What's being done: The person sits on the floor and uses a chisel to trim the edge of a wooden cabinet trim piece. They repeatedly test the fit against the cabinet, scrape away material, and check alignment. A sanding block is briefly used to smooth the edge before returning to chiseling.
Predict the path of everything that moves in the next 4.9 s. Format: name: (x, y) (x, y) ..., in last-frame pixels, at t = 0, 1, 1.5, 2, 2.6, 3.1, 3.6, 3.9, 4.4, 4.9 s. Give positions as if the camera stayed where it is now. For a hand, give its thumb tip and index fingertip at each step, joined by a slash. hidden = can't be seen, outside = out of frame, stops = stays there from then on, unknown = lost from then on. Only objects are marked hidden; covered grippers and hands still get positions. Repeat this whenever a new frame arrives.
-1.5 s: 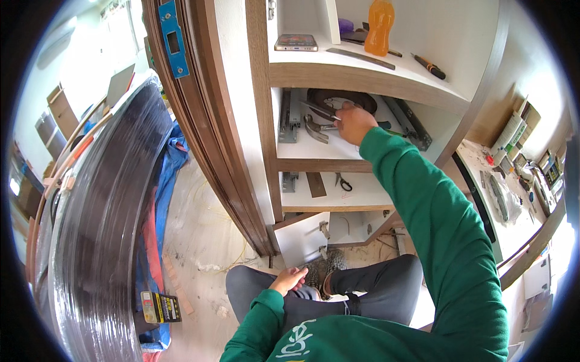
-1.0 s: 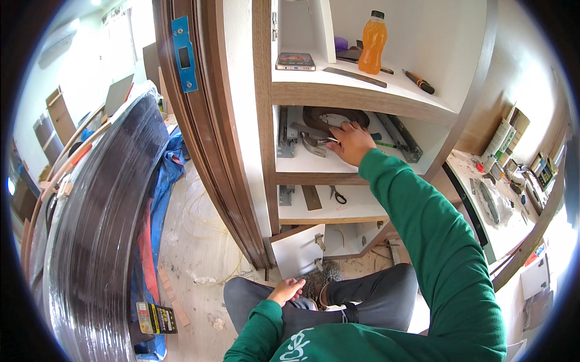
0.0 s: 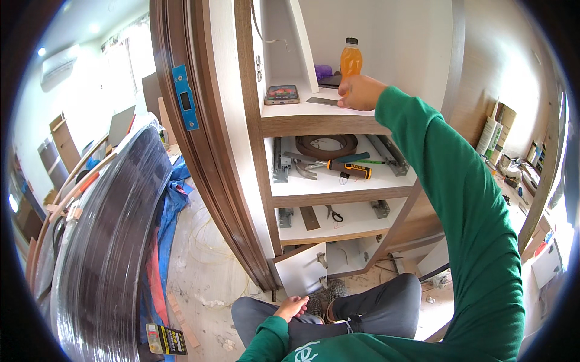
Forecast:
flat dark metal scraper blade: (333, 102) (404, 237) (399, 283) (398, 281) (398, 282) (403, 282) (405, 261) (387, 197) (342, 186) (373, 177)
left hand: (308, 297)/(306, 305) (311, 286)/(303, 293) (344, 179)/(351, 162) (335, 169)/(339, 152) (398, 274)/(401, 256) (387, 278)/(384, 278) (332, 310)/(323, 317) (327, 307)/(319, 313) (327, 304)/(319, 310) (328, 303)/(321, 308)
right hand: (339, 104)/(344, 98) (409, 234)/(401, 234) (393, 285)/(393, 288) (394, 284)/(390, 289) (393, 285)/(386, 291) (399, 285)/(391, 290) (399, 258)/(397, 259) (380, 207)/(378, 202) (342, 191)/(341, 184) (368, 184)/(367, 171)

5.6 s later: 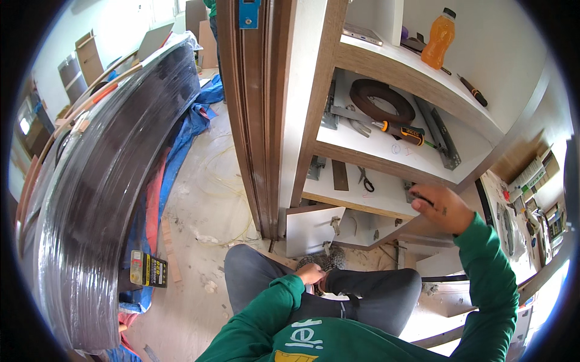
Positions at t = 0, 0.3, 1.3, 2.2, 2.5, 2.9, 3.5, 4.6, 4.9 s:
flat dark metal scraper blade: (421, 198) (399, 234) (330, 259) (330, 263) (334, 265) (339, 268) hidden (328, 272) (331, 270)
left hand: (324, 275)/(320, 279) (331, 275)/(324, 277) (334, 266)/(332, 277) (336, 268)/(331, 282) (343, 274)/(336, 282) (344, 279)/(336, 287) (350, 282)/(340, 289) (336, 278)/(331, 289) (339, 278)/(331, 288)
right hand: (414, 204)/(414, 193) (389, 240)/(392, 241) (399, 285)/(421, 276) outside/(277, 357) outside/(217, 357) outside/(194, 353) (260, 297)/(236, 273) (172, 313)/(174, 306) (193, 320)/(195, 313)

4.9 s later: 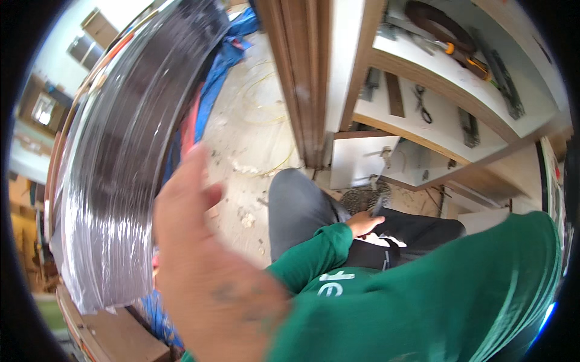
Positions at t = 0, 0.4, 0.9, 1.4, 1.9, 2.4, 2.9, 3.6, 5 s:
flat dark metal scraper blade: (377, 207) (377, 207) (377, 206) (378, 205) (377, 204) (370, 208) (377, 207) (412, 207) (491, 101)
left hand: (385, 218)/(375, 229) (382, 217)/(369, 232) (379, 218)/(367, 230) (385, 214)/(376, 220) (384, 216)/(375, 222) (378, 211)/(370, 224) (377, 211)/(368, 225) (401, 232)/(401, 205) (370, 213)/(369, 217)
right hand: (215, 269)/(219, 260) (237, 271)/(242, 264) (260, 271)/(269, 268) (491, 177)/(513, 181) (448, 233)/(467, 229) (419, 219)/(418, 228) (403, 225)/(404, 226) (419, 192)/(411, 188) (488, 111)/(486, 91)

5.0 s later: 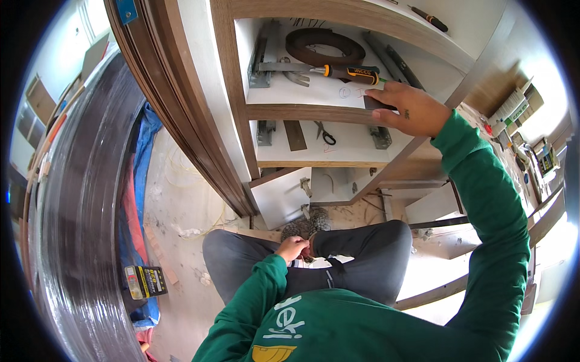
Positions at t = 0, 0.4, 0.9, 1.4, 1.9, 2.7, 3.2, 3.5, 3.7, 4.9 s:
flat dark metal scraper blade: (379, 104) (376, 107) (377, 110) (374, 109) (371, 109) (368, 107) (365, 107) stops
left hand: (308, 241)/(309, 246) (308, 240)/(309, 246) (308, 241)/(309, 248) (314, 243)/(312, 247) (317, 245)/(313, 249) (322, 246)/(316, 249) (316, 246)/(311, 250) (315, 245)/(310, 249) (321, 247)/(316, 248) (322, 247)/(315, 251)
right hand: (376, 117)/(373, 96) (375, 120)/(372, 100) (379, 117)/(372, 102) (375, 118)/(370, 102) (371, 118)/(370, 100) (367, 115)/(368, 98) (364, 114)/(372, 101) (367, 117)/(367, 100) stops

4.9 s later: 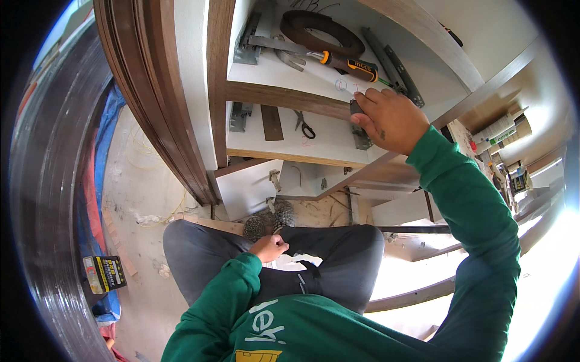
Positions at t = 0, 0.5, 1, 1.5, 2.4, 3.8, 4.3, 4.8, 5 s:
flat dark metal scraper blade: (357, 108) (356, 105) (353, 103) (355, 101) (354, 108) (351, 96) (367, 125) (342, 186) (302, 195)
right hand: (357, 117)/(362, 101) (355, 114)/(362, 98) (354, 111)/(361, 99) (353, 109)/(361, 96) (354, 117)/(356, 99) (349, 105)/(357, 95) (365, 139)/(365, 112) (348, 195)/(342, 182) (323, 201)/(320, 196)

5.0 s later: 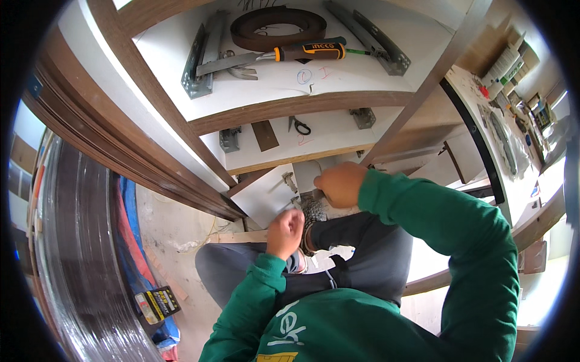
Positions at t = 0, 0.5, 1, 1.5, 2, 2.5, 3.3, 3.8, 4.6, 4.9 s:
flat dark metal scraper blade: (313, 195) (317, 215) (321, 225) (321, 225) (321, 225) (319, 224) (320, 222) (326, 217) (328, 235) (330, 240)
left hand: (300, 217)/(300, 216) (296, 107)/(310, 89) (293, 103)/(290, 97) (294, 88)/(280, 95) (304, 92)/(282, 98) (304, 92)/(284, 96) (300, 76)/(287, 81) (281, 244)/(278, 240) (288, 238)/(290, 249) (295, 245)/(293, 236)
right hand: (334, 196)/(331, 190) (319, 224)/(323, 223) (322, 231)/(322, 227) (320, 232)/(321, 226) (320, 229)/(321, 225) (319, 229)/(320, 223) (319, 226)/(321, 221) (322, 217)/(321, 219) (325, 229)/(319, 234) (323, 241)/(321, 247)

